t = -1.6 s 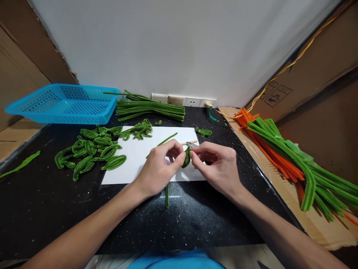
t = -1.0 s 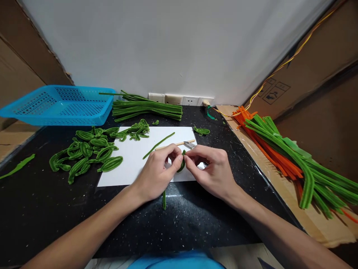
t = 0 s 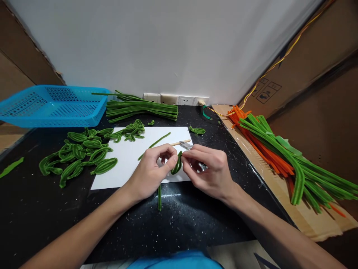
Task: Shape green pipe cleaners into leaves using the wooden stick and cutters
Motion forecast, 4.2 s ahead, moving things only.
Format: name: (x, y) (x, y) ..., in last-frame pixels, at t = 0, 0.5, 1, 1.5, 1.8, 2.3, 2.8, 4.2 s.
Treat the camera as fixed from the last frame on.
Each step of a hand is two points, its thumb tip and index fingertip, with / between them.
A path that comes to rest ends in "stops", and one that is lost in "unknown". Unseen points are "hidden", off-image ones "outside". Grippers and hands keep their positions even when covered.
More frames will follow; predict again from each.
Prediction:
green pipe cleaner leaf: (177, 164) (178, 164) (175, 163) (177, 160) (179, 152) (174, 152) (169, 153) (177, 154)
left hand: (179, 157)/(176, 166) (179, 157)/(175, 164) (177, 154)/(175, 162) (173, 144)/(173, 154) (183, 156)/(182, 154) (179, 153)/(179, 152) (176, 154)/(174, 142) (179, 157)/(182, 154)
right hand: (184, 160)/(182, 167) (183, 160)/(180, 168) (183, 158)/(182, 166) (183, 154)/(185, 159) (184, 153)/(186, 159) (179, 154)/(179, 149) (176, 157)/(181, 157) (184, 153)/(190, 146)

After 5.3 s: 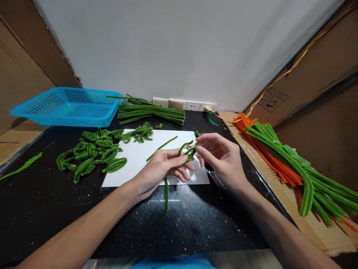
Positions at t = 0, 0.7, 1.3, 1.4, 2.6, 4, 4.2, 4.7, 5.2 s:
left hand: (192, 157)/(195, 162) (185, 149)/(192, 156) (191, 154)/(194, 167) (194, 156)/(195, 168) (198, 166)/(190, 170) (194, 161)/(188, 165) (194, 161)/(189, 166) (191, 162)/(187, 164) (194, 160)/(187, 166)
right hand: (194, 149)/(197, 144) (191, 150)/(189, 152) (190, 153)/(191, 156) (193, 149)/(190, 148) (190, 161)/(189, 159) (190, 155)/(187, 154) (192, 151)/(188, 154) (195, 154)/(192, 152) (199, 148)/(203, 155)

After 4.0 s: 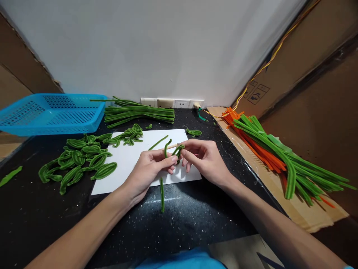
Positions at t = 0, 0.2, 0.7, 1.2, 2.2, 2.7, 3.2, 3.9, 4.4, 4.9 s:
green pipe cleaner leaf: (176, 152) (175, 153) (174, 153) (178, 153) (181, 157) (180, 151) (180, 152) (175, 155) stops
left hand: (182, 158)/(177, 163) (182, 159)/(177, 164) (179, 160)/(176, 162) (181, 158)/(175, 164) (183, 158)/(185, 174) (181, 153)/(176, 171) (180, 153)/(183, 168) (181, 153)/(178, 168) (184, 154)/(179, 166) (179, 154)/(173, 171)
right hand: (178, 153)/(175, 152) (178, 149)/(176, 152) (182, 151)/(179, 150) (185, 145)/(190, 152) (178, 153)/(180, 162) (182, 157)/(181, 146) (181, 158)/(186, 157) (180, 157)/(181, 159) (184, 157)/(178, 160) (180, 157)/(181, 158)

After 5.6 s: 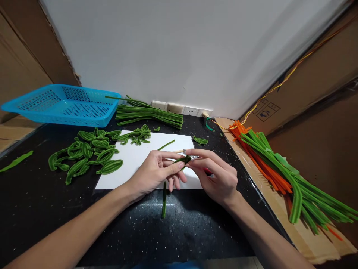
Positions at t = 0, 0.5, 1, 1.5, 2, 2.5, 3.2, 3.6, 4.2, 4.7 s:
green pipe cleaner leaf: (182, 160) (182, 163) (182, 163) (174, 164) (172, 163) (172, 164) (176, 156) (179, 155) stops
left hand: (192, 166)/(190, 162) (189, 160)/(187, 167) (189, 163)/(186, 169) (190, 164)/(188, 167) (188, 164)/(184, 174) (185, 162)/(186, 164) (186, 154)/(185, 157) (184, 154)/(184, 154) (184, 153)/(184, 152) (187, 158)/(181, 158)
right hand: (192, 165)/(189, 168) (192, 165)/(188, 171) (189, 167)/(185, 168) (195, 167)/(183, 164) (190, 164)/(182, 166) (183, 161)/(184, 167) (190, 161)/(187, 161) (189, 159)/(188, 163) (188, 162)/(185, 166) (183, 162)/(182, 167)

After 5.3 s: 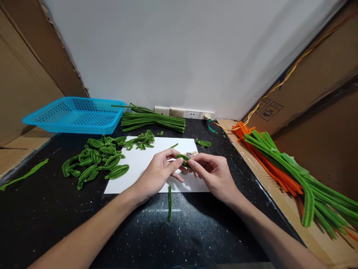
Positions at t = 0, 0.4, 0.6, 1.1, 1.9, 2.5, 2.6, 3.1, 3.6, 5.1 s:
green pipe cleaner leaf: (184, 160) (182, 156) (180, 159) (174, 169) (180, 179) (177, 165) (178, 167) (176, 170) (178, 175) (177, 171)
left hand: (190, 157)/(186, 161) (183, 153)/(179, 154) (188, 159)/(184, 158) (189, 169)/(184, 180) (183, 175)/(192, 179) (187, 162)/(184, 174) (189, 165)/(185, 176) (191, 173)/(186, 181) (183, 174)/(188, 179) (187, 171)/(190, 175)
right hand: (188, 162)/(186, 166) (190, 164)/(189, 159) (191, 162)/(190, 163) (188, 170)/(190, 176) (188, 165)/(191, 175) (193, 169)/(189, 161) (193, 171)/(189, 164) (192, 175)/(188, 177) (186, 169)/(190, 177) (188, 169)/(191, 175)

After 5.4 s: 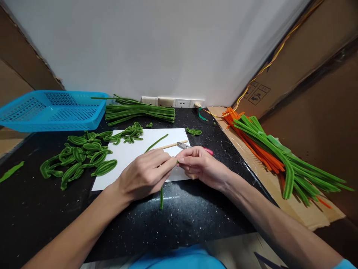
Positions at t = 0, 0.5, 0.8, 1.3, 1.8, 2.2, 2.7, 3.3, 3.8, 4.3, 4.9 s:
green pipe cleaner leaf: (168, 164) (162, 158) (164, 159) (164, 163) (174, 155) (178, 151) (183, 156) (185, 155) (184, 155) (181, 157) (183, 154)
left hand: (171, 165)/(177, 169) (176, 157)/(172, 168) (179, 160)/(176, 170) (180, 162)/(181, 170) (176, 149)/(181, 165) (177, 147)/(180, 166) (182, 165)/(176, 177) (182, 156)/(180, 169) (182, 160)/(174, 167) (179, 170)/(168, 173) (182, 159)/(175, 176)
right hand: (175, 161)/(183, 168) (179, 161)/(176, 159) (182, 161)/(178, 165) (180, 159)/(183, 171) (184, 149)/(187, 158) (184, 144)/(188, 160) (188, 145)/(202, 160) (187, 143)/(191, 158) (179, 148)/(187, 160) (173, 157)/(187, 165) (181, 147)/(192, 162)

